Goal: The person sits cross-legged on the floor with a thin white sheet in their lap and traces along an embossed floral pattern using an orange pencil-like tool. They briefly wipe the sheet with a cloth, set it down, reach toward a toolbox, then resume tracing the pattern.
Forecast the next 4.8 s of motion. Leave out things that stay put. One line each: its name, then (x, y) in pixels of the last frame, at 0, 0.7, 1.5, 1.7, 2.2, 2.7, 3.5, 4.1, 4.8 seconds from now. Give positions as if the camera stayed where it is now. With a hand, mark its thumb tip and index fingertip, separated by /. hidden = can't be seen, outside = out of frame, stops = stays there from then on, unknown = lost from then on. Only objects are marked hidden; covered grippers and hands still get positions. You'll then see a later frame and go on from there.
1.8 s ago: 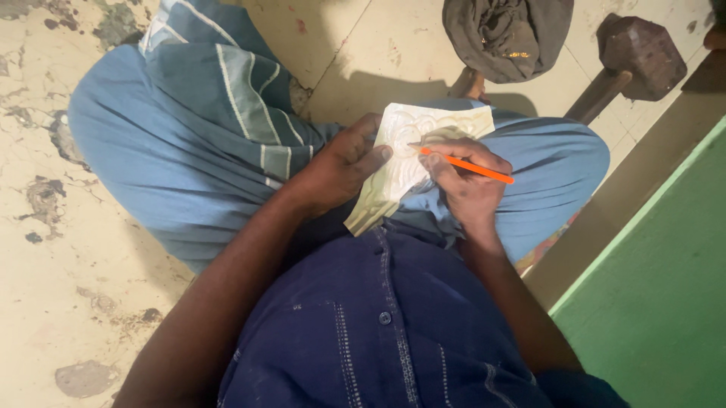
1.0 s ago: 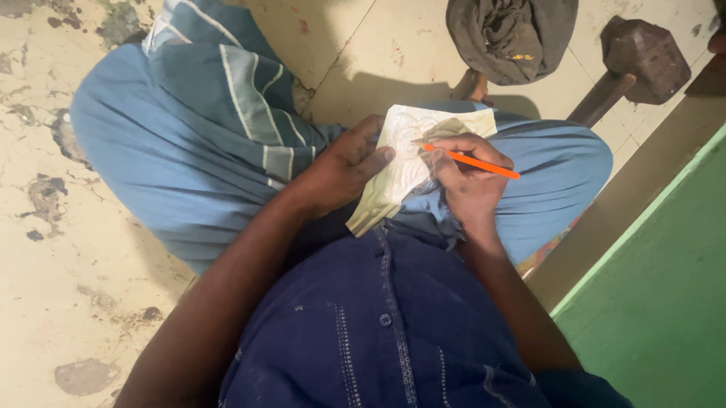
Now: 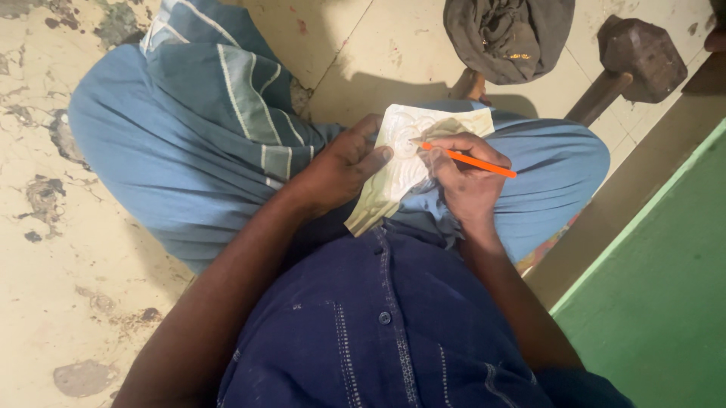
orange pencil: (465, 159) (461, 157) (462, 157) (465, 160) (464, 161) (465, 161) (465, 160) (490, 158) (461, 156)
right hand: (436, 142)/(434, 134) (432, 143)/(430, 135) (434, 144)/(434, 138) (435, 149)/(433, 142) (432, 145)/(431, 138) (433, 147)/(431, 138) (434, 144)/(430, 136) (459, 134)/(453, 129) (431, 139)/(432, 130)

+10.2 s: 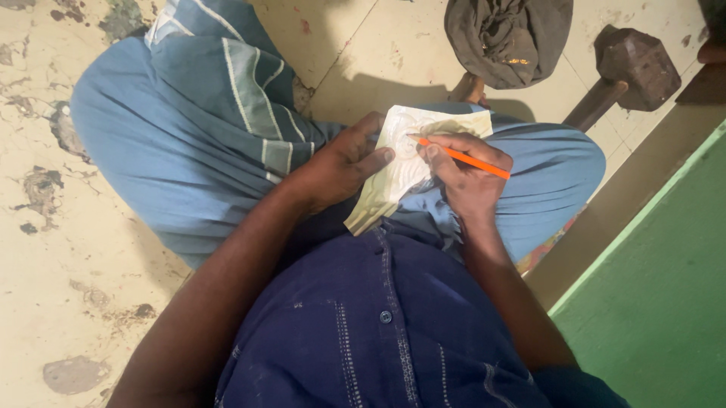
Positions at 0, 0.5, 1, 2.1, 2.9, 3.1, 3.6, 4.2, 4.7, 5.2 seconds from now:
orange pencil: (459, 156) (466, 161) (467, 166) (468, 167) (473, 166) (472, 164) (458, 166) (457, 165) (464, 159) (459, 158)
right hand: (430, 142)/(429, 133) (438, 146)/(436, 135) (441, 153)/(440, 144) (441, 154)/(438, 144) (445, 156)/(442, 145) (442, 151)/(441, 142) (424, 156)/(429, 146) (426, 155)/(429, 146) (433, 146)/(433, 137) (430, 144)/(429, 135)

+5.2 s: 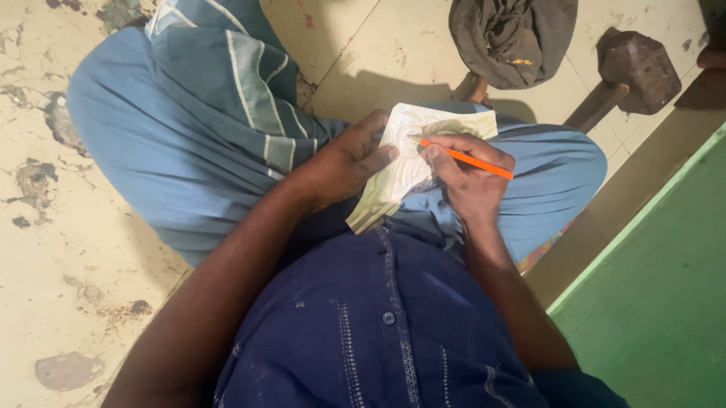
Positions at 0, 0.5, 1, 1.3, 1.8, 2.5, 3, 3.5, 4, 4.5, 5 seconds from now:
orange pencil: (462, 158) (462, 157) (465, 156) (461, 158) (461, 157) (470, 165) (459, 166) (461, 168) (477, 166) (469, 168) (471, 162)
right hand: (432, 143)/(432, 134) (432, 144)/(432, 134) (434, 142)/(433, 133) (430, 145)/(430, 136) (431, 143)/(431, 132) (441, 155)/(441, 144) (427, 159)/(430, 148) (432, 159)/(434, 150) (445, 159)/(445, 149) (439, 157)/(440, 149) (441, 151)/(441, 141)

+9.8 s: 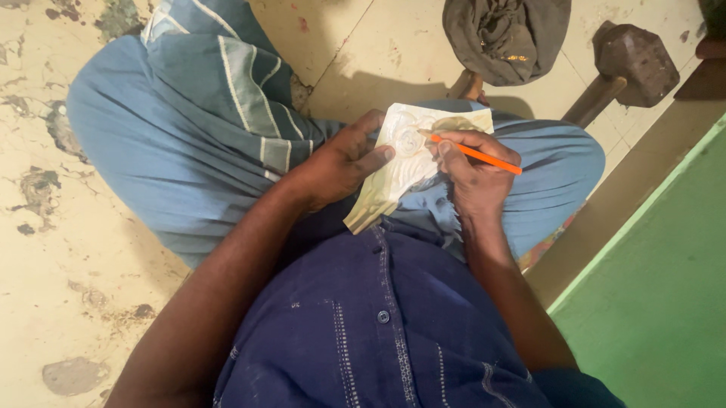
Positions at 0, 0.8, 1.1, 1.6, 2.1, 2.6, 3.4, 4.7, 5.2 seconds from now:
orange pencil: (472, 153) (469, 153) (468, 155) (477, 157) (468, 156) (472, 161) (474, 160) (485, 159) (473, 160)
right hand: (443, 137)/(442, 126) (441, 138)/(441, 128) (439, 142)/(436, 133) (447, 142)/(449, 135) (438, 144)/(437, 135) (441, 147)/(442, 140) (442, 147)/(443, 138) (459, 144)/(462, 132) (441, 145)/(442, 137)

